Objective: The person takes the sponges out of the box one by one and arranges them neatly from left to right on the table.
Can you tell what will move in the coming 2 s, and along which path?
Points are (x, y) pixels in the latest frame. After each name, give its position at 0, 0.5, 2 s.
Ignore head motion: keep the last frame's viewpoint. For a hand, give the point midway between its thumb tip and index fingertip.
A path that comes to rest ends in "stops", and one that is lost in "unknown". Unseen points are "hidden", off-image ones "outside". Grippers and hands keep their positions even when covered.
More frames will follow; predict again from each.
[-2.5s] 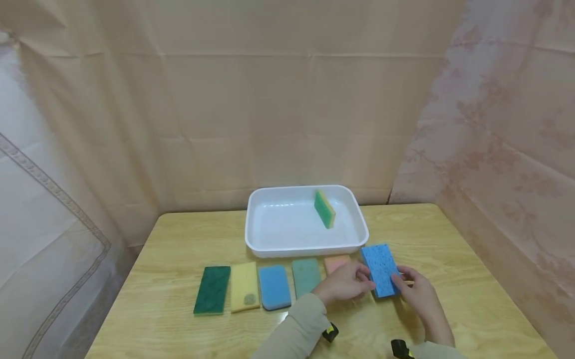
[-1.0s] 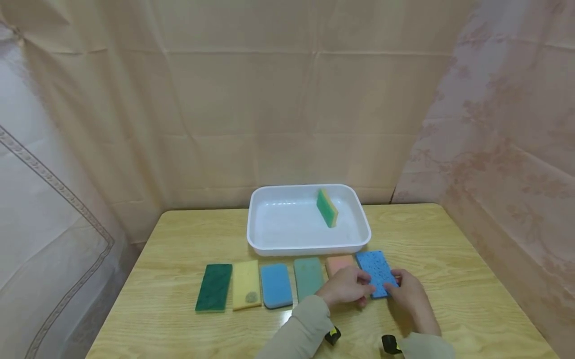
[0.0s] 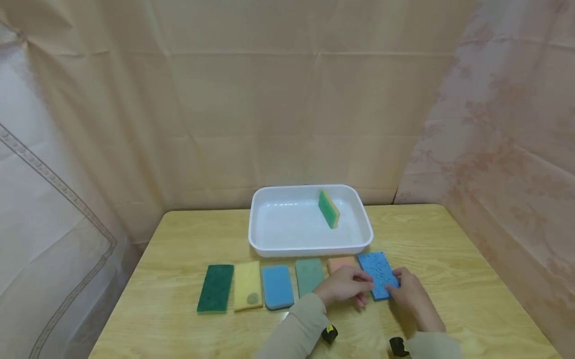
left hand: (375, 285) (374, 279) (328, 217)
right hand: (392, 278) (389, 270) (353, 208)

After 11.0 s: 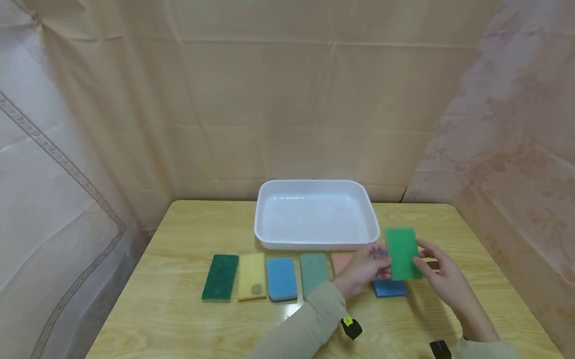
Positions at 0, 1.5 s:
yellow sponge with bright green pad: (403, 253) (417, 261)
left hand: (391, 256) (406, 263)
right hand: (415, 247) (427, 253)

